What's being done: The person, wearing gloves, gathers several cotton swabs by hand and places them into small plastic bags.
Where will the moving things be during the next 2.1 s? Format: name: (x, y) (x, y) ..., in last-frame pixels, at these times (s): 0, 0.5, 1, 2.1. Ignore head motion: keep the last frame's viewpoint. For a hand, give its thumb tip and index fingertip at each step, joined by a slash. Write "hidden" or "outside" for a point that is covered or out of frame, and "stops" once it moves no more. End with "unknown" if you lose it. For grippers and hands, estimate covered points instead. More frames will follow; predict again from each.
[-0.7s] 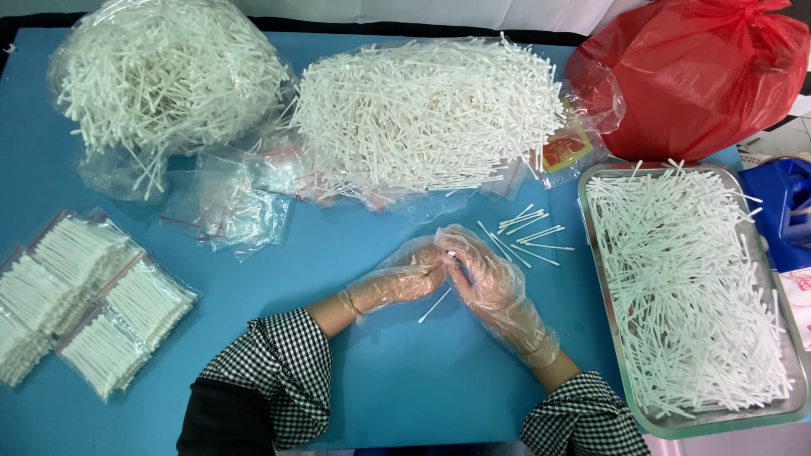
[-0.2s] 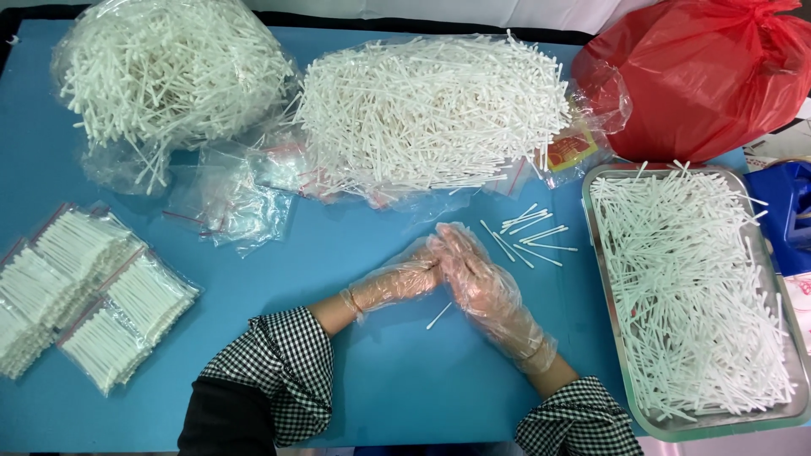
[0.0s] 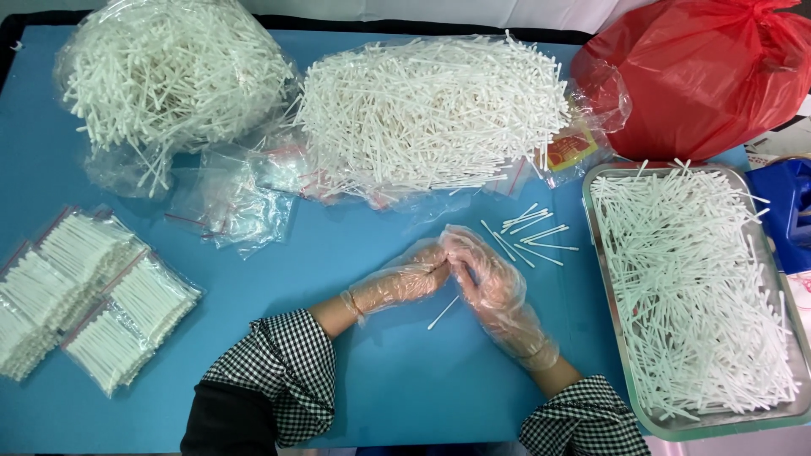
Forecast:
bundle of white cotton swabs: (452, 258) (450, 264) (419, 233) (457, 275)
left hand: (458, 253)/(465, 260) (454, 269)/(464, 278) (428, 234)/(433, 257) (460, 279)/(480, 283)
right hand: (441, 257)/(442, 242) (459, 258)/(454, 230) (453, 312)/(444, 288) (464, 271)/(452, 266)

